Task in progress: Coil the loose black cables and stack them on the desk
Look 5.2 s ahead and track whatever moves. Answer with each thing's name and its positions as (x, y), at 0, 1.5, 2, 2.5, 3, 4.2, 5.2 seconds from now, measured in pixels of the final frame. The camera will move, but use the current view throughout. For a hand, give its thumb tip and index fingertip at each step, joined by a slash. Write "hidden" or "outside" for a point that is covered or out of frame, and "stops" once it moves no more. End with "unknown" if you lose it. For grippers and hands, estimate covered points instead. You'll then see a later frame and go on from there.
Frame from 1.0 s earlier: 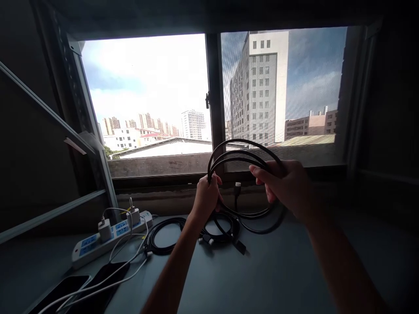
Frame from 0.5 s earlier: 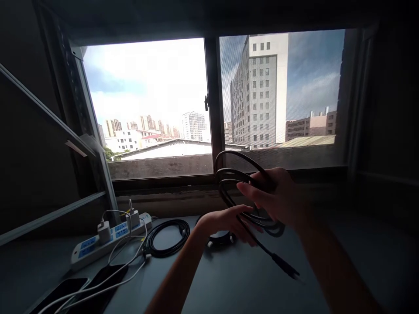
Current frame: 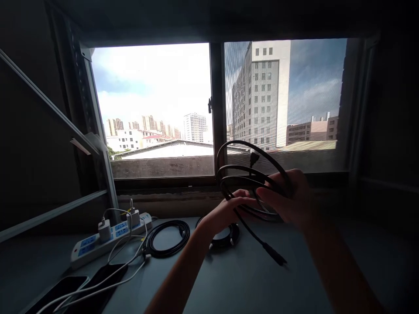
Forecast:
black HDMI cable: (253, 184) (238, 185) (232, 201) (229, 202) (235, 212) (227, 207) (219, 227)
left hand: (251, 198)/(255, 197) (223, 172)/(227, 174) (229, 175)/(229, 179) (230, 177)/(225, 172) (229, 177)/(223, 187) (222, 193)/(221, 196) (208, 224)/(204, 220)
right hand: (251, 191)/(275, 204) (248, 168)/(243, 155) (235, 176)/(231, 170) (232, 180)/(237, 188) (221, 193)/(242, 208) (236, 192)/(233, 188) (230, 216)/(229, 212)

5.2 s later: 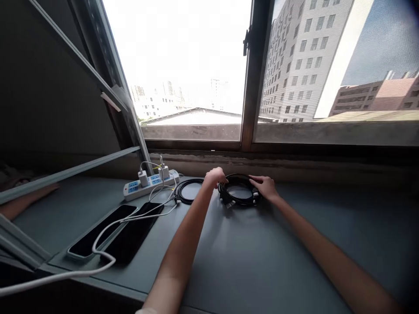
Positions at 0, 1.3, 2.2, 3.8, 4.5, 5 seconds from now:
black HDMI cable: (238, 188) (250, 184) (245, 186) stops
black HDMI cable: (191, 191) (191, 191) (191, 191) (190, 189) (195, 182) (204, 161)
left hand: (229, 184)/(225, 180) (252, 171)/(246, 176) (264, 195)/(255, 180) (214, 197)/(210, 193) (217, 179)/(213, 181) (201, 140)/(204, 147)
right hand: (250, 180)/(250, 177) (286, 171)/(280, 174) (281, 171)/(276, 175) (279, 171)/(274, 174) (276, 171)/(272, 173) (274, 171)/(269, 174)

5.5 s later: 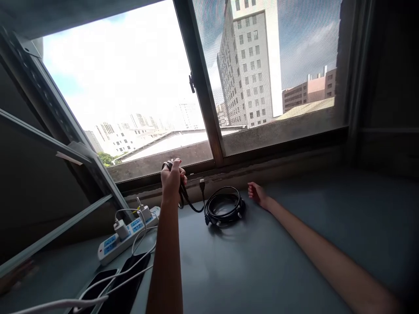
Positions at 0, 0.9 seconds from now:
left hand: (182, 161)/(182, 162) (185, 146)/(190, 169)
right hand: (247, 180)/(244, 183) (190, 208)/(203, 215)

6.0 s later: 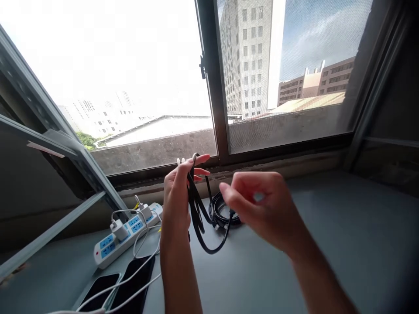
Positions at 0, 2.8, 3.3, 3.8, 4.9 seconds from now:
black HDMI cable: (202, 205) (207, 183) (227, 170) (253, 194) (254, 175)
left hand: (192, 158)/(209, 160) (154, 161)/(178, 179) (150, 164)/(172, 183) (168, 157)/(188, 178) (203, 153)/(219, 200)

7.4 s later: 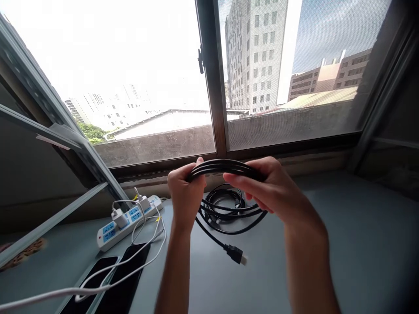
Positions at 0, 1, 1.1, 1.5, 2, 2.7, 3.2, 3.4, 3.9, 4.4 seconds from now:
black HDMI cable: (229, 196) (227, 160) (225, 161) (219, 168) (220, 168) (221, 176) (219, 181) (213, 175) (209, 169) (210, 173)
left hand: (204, 162)/(204, 186) (207, 155)/(213, 165) (202, 153)/(207, 163) (196, 153)/(198, 160) (204, 154)/(210, 161) (212, 157)/(212, 166) (209, 158)/(197, 185) (197, 155)/(189, 188) (170, 155)/(180, 187) (187, 152)/(185, 176)
right hand: (224, 182)/(242, 197) (243, 147)/(256, 165) (236, 153)/(248, 167) (224, 161)/(230, 125) (234, 151)/(227, 128) (231, 150)/(221, 144) (226, 158)/(227, 147) (221, 160)/(227, 168) (221, 159)/(236, 187) (226, 165)/(214, 143)

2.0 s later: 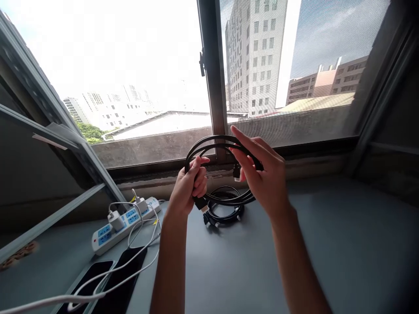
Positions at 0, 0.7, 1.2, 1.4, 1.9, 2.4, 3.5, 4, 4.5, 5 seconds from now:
black HDMI cable: (222, 171) (222, 180) (220, 184) (214, 178) (211, 172) (211, 176) (199, 183) (210, 187) (228, 204) (229, 209)
left hand: (205, 156)/(211, 163) (213, 160)/(213, 168) (210, 160)/(197, 188) (198, 158)/(190, 191) (171, 157)/(180, 190) (188, 154)/(185, 178) (206, 161)/(197, 180) (202, 162)/(195, 181) (218, 197)/(213, 195) (236, 182)/(230, 188)
right hand: (236, 154)/(230, 130) (233, 153)/(222, 146) (226, 160)/(228, 150) (222, 163)/(227, 171) (223, 162)/(238, 190) (227, 167)/(214, 146) (221, 179)/(216, 162) (227, 176)/(228, 179) (236, 195)/(238, 194) (231, 183)/(234, 180)

